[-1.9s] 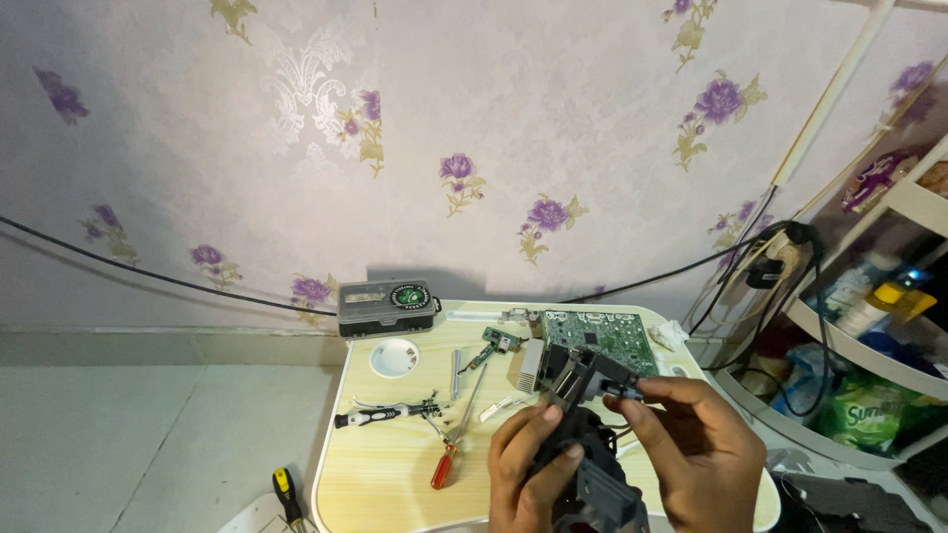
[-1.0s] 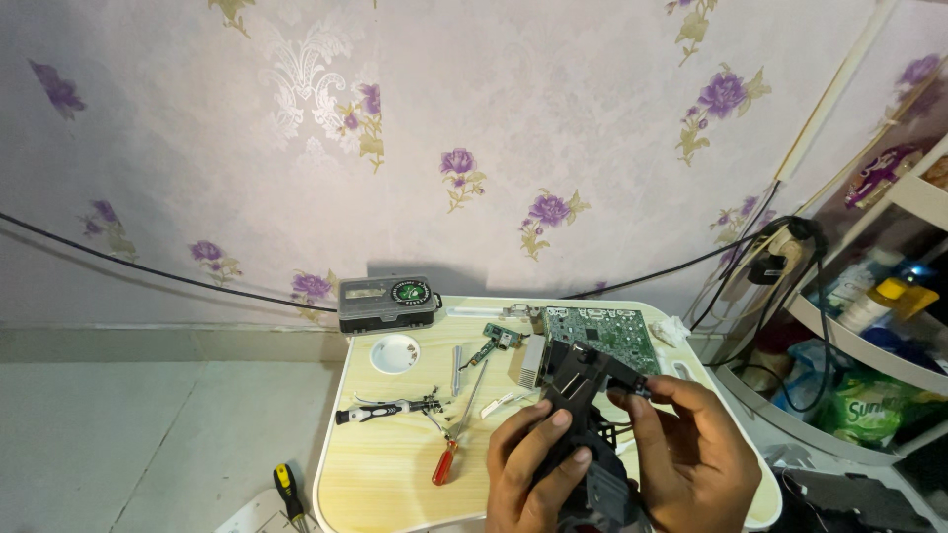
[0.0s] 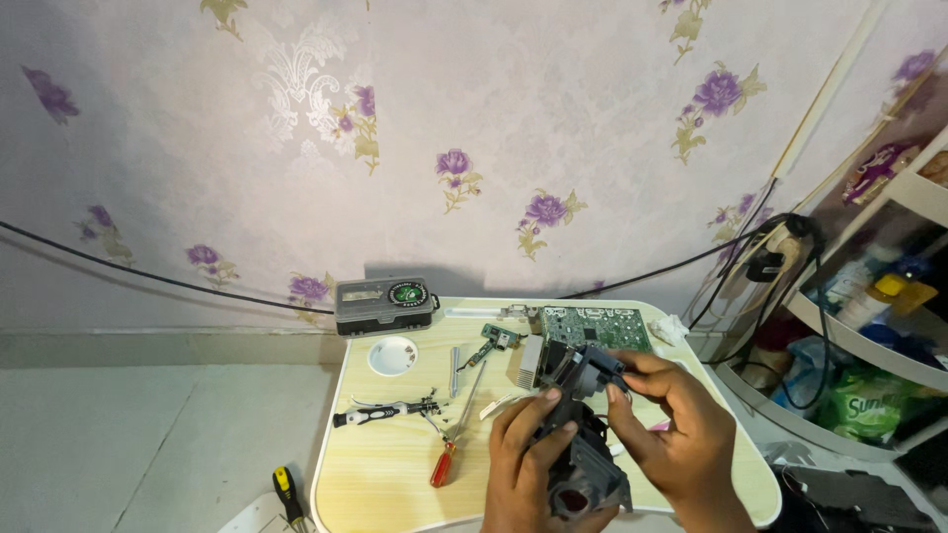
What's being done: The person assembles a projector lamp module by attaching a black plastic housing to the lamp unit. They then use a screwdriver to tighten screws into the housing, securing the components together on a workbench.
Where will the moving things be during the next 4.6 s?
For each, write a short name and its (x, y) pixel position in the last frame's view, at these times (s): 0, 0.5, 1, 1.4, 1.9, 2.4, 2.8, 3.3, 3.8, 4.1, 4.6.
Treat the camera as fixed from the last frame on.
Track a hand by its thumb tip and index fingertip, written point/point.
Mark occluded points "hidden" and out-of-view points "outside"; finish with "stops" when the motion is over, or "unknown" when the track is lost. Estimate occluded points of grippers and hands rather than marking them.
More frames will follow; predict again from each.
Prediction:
black projector lamp module: (587, 437) (559, 408) (557, 328) (557, 312) stops
left hand: (622, 493)/(570, 426) (580, 451)/(549, 390) (575, 354)/(562, 305) (581, 333)/(565, 289) stops
right hand: (613, 390)/(625, 388) (579, 375)/(591, 368) (580, 306)/(588, 307) (575, 293)/(585, 294) (575, 301)/(584, 302) (571, 297)/(581, 297) (577, 298)/(583, 295) (578, 291)/(587, 290) (579, 295)/(586, 293) stops

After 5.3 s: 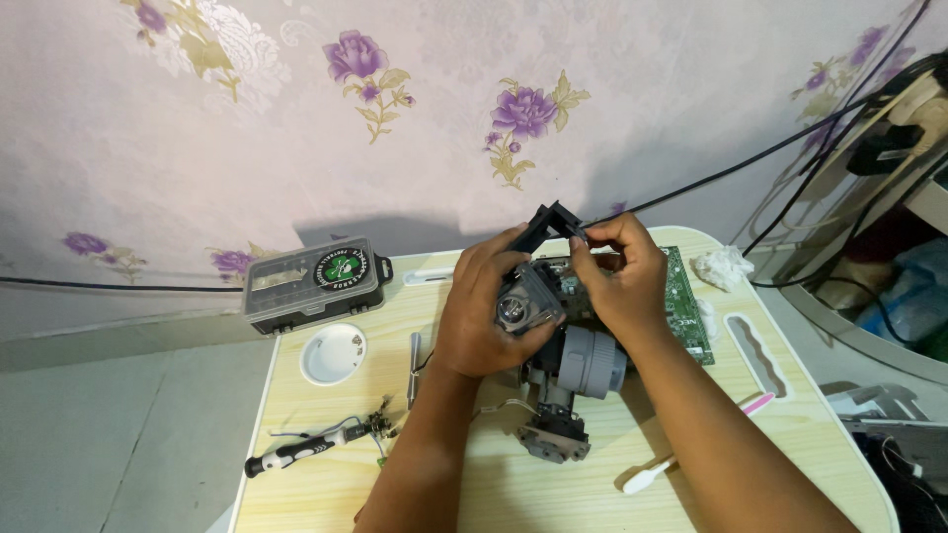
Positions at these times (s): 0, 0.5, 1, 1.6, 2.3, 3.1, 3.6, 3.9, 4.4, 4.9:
black projector lamp module: (530, 278) (529, 278) (522, 273) stops
left hand: (559, 312)/(532, 257) (554, 313)/(533, 257) (551, 309)/(513, 252) (544, 297)/(498, 252) (549, 309)/(506, 254) (546, 307)/(509, 255) (544, 301)/(504, 251) (544, 301)/(506, 253) (543, 298)/(504, 251) (546, 302)/(510, 256)
right hand: (576, 243)/(588, 239) (571, 237)/(582, 236) (555, 238)/(580, 231) (538, 228)/(565, 221) (561, 211)/(561, 216) (553, 203)/(545, 197) (550, 199)/(540, 188) (551, 198)/(534, 187) (548, 202)/(532, 193) (547, 206)/(529, 197)

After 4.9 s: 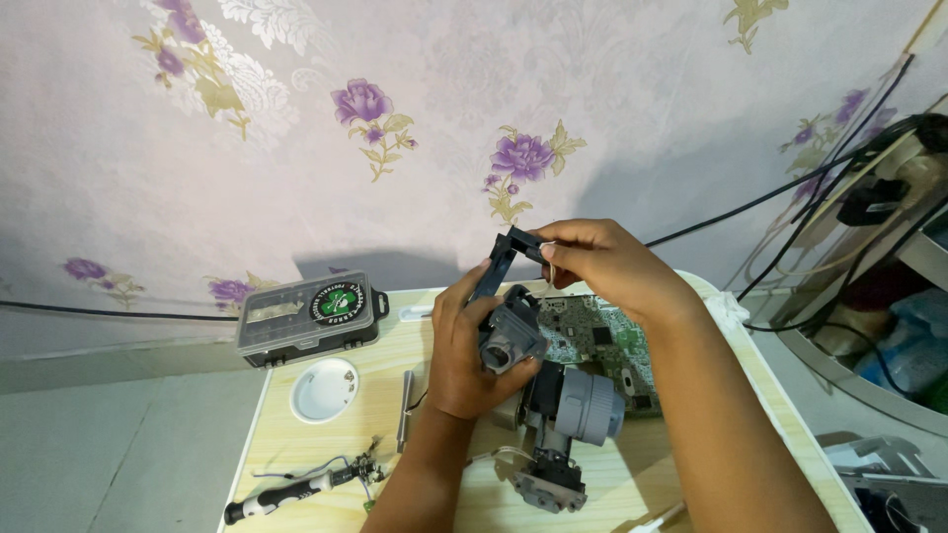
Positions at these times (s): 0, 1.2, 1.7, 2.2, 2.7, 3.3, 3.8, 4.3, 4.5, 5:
black projector lamp module: (511, 312) (508, 310) (506, 309) stops
left hand: (540, 346)/(504, 300) (538, 345)/(500, 298) (539, 347)/(499, 298) (537, 342)/(494, 294) (536, 341)/(491, 296) (532, 340)/(493, 290) (534, 340)/(490, 290) (531, 332)/(482, 291) (532, 338)/(487, 292) (533, 343)/(488, 297)
right hand: (543, 250)/(525, 240) (553, 262)/(544, 246) (540, 279)/(543, 252) (519, 264)/(523, 247) (519, 256)/(531, 212) (519, 263)/(530, 222) (515, 263)/(529, 227) (510, 253)/(520, 238) (514, 257)/(524, 240) (518, 257)/(526, 243)

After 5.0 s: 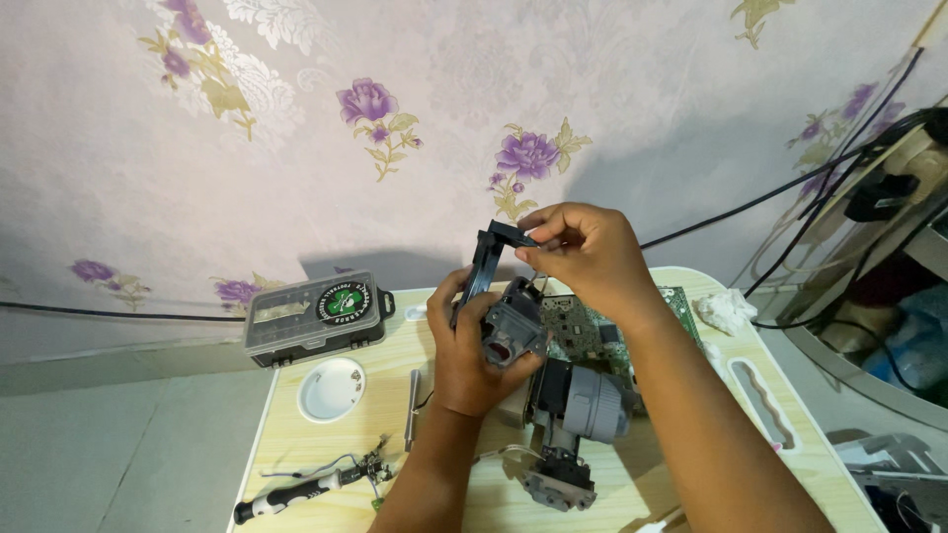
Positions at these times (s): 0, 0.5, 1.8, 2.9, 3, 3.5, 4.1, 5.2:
black projector lamp module: (508, 302) (507, 307) (479, 297) (477, 305) (475, 305) (480, 309) (480, 309) (417, 457)
left hand: (540, 341)/(494, 296) (549, 342)/(495, 293) (509, 324)/(457, 284) (467, 317)/(460, 279) (470, 317)/(460, 279) (473, 321)/(465, 279) (471, 311)/(465, 261) (397, 364)/(423, 323)
right hand: (524, 255)/(532, 241) (525, 257)/(535, 246) (539, 226)/(512, 222) (514, 269)/(496, 232) (515, 270)/(495, 240) (521, 271)/(502, 245) (525, 265)/(509, 235) (401, 380)/(388, 371)

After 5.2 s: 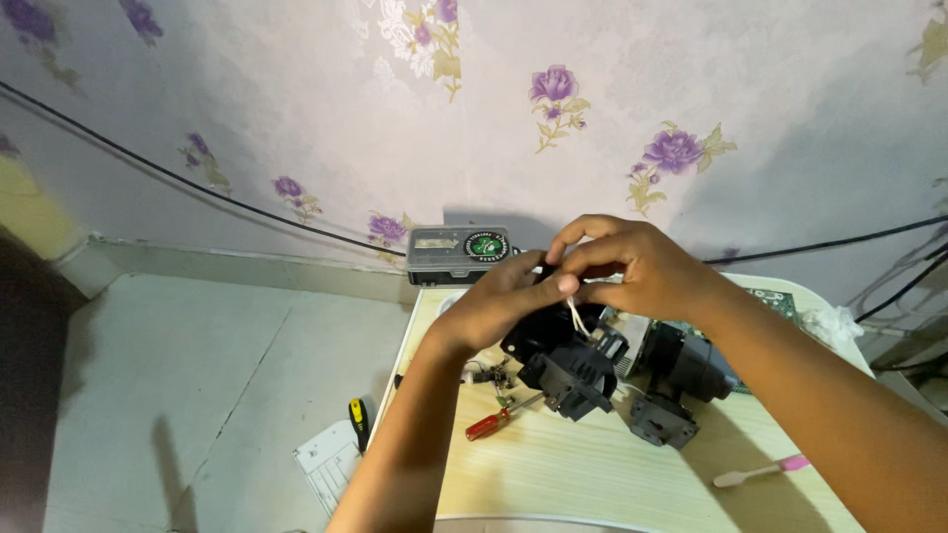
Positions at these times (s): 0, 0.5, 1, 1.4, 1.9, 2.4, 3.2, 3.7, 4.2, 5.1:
black projector lamp module: (563, 355) (512, 386) (424, 359) (418, 372) (410, 377) (390, 400) (401, 406) (398, 404) (400, 396) (394, 397)
black and white precision screwdriver: (471, 376) (471, 376) (471, 376) (471, 376) (471, 376) (454, 366) (470, 361) (476, 325) (529, 277) (498, 319)
left hand: (573, 276)/(574, 262) (509, 293)/(519, 289) (396, 285)/(413, 292) (374, 299)/(390, 306) (366, 310)/(399, 320) (362, 326)/(395, 342) (379, 328)/(408, 348) (375, 325)/(407, 344) (387, 313)/(414, 331) (373, 315)/(411, 333)
right hand: (562, 295)/(555, 285) (508, 323)/(486, 299) (509, 357)/(494, 343) (497, 378)/(499, 375) (510, 364)/(503, 358) (504, 368)/(488, 354) (482, 374)/(482, 364) (511, 358)/(502, 349) (526, 319)/(525, 300) (516, 334)/(515, 326)

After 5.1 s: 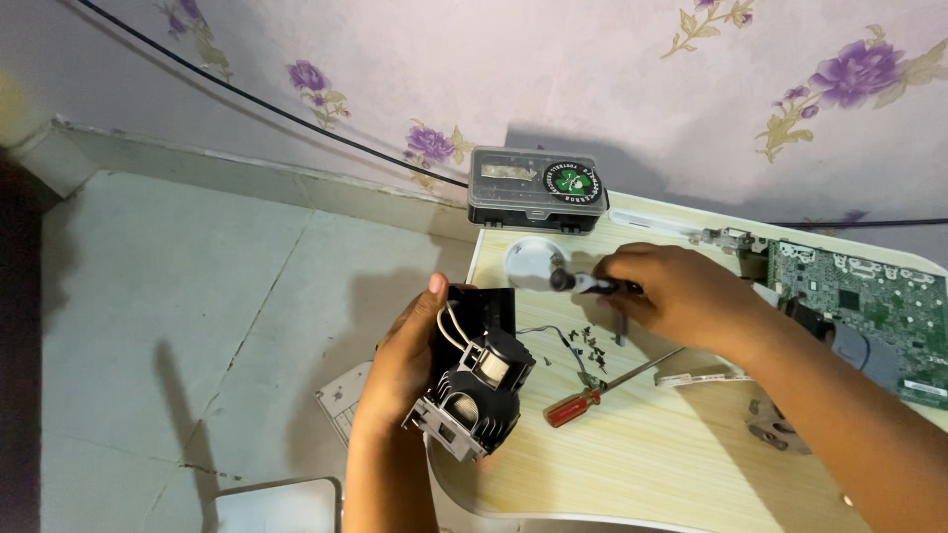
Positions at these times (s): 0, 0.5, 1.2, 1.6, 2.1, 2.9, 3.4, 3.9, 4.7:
black projector lamp module: (470, 376) (458, 376) (473, 382) (453, 370) (452, 373) (464, 373) (469, 374) (474, 370) (519, 396)
black and white precision screwdriver: (594, 283) (530, 329) (533, 320) (533, 320) (533, 320) (533, 320) (533, 320) (533, 320) hidden
left hand: (451, 273)/(483, 293) (431, 278)/(461, 294) (438, 279)/(480, 303) (415, 271)/(455, 305) (411, 276)/(449, 301) (452, 268)/(471, 280) (454, 270)/(475, 281) (437, 286)/(468, 279) (495, 333)/(513, 300)
right hand: (611, 302)/(609, 292) (560, 324)/(553, 320) (707, 305)/(685, 296) outside/(927, 443) (647, 378)/(637, 367) (579, 262)/(571, 258) (574, 277)/(562, 274) (523, 255)/(522, 248) (586, 267)/(596, 264)

